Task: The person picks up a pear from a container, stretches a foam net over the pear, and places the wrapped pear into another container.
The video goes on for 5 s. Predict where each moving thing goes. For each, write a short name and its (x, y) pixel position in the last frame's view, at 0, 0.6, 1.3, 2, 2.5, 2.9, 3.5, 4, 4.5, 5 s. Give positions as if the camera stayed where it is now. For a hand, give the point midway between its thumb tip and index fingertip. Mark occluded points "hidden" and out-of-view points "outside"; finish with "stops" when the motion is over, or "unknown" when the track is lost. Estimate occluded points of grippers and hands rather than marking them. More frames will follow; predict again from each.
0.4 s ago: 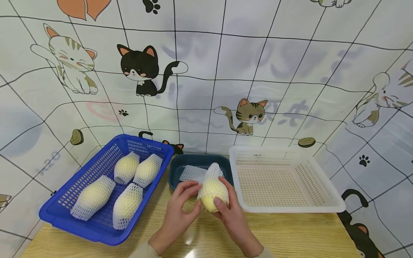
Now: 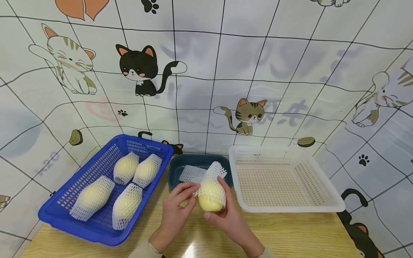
yellow pear: (212, 197) (214, 194) (214, 191) (204, 197) (199, 198) (199, 199) (197, 194) (201, 197) (207, 194) (212, 193)
white foam net: (212, 184) (214, 184) (214, 185) (205, 191) (199, 192) (199, 193) (197, 190) (201, 193) (207, 190) (212, 189)
left hand: (200, 190) (199, 195) (204, 206) (196, 181) (197, 183) (198, 185) (193, 184) (195, 182) (199, 181) (206, 196)
right hand: (215, 194) (216, 193) (217, 191) (206, 198) (204, 200) (204, 201) (209, 202) (215, 188) (218, 184) (225, 182)

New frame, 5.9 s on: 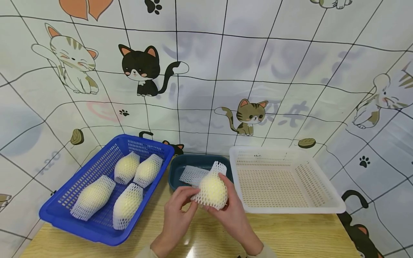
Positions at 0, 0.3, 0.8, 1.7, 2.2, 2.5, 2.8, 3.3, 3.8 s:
yellow pear: (213, 191) (216, 189) (213, 194) (196, 191) (195, 191) (189, 189) (179, 189) (141, 178) (122, 177)
white foam net: (212, 188) (216, 185) (213, 192) (196, 190) (195, 191) (189, 189) (179, 187) (142, 176) (123, 175)
left hand: (202, 196) (206, 205) (195, 192) (193, 183) (194, 184) (189, 182) (182, 182) (147, 174) (127, 175)
right hand: (214, 189) (218, 187) (216, 193) (207, 200) (203, 210) (210, 206) (230, 196) (244, 197) (245, 198)

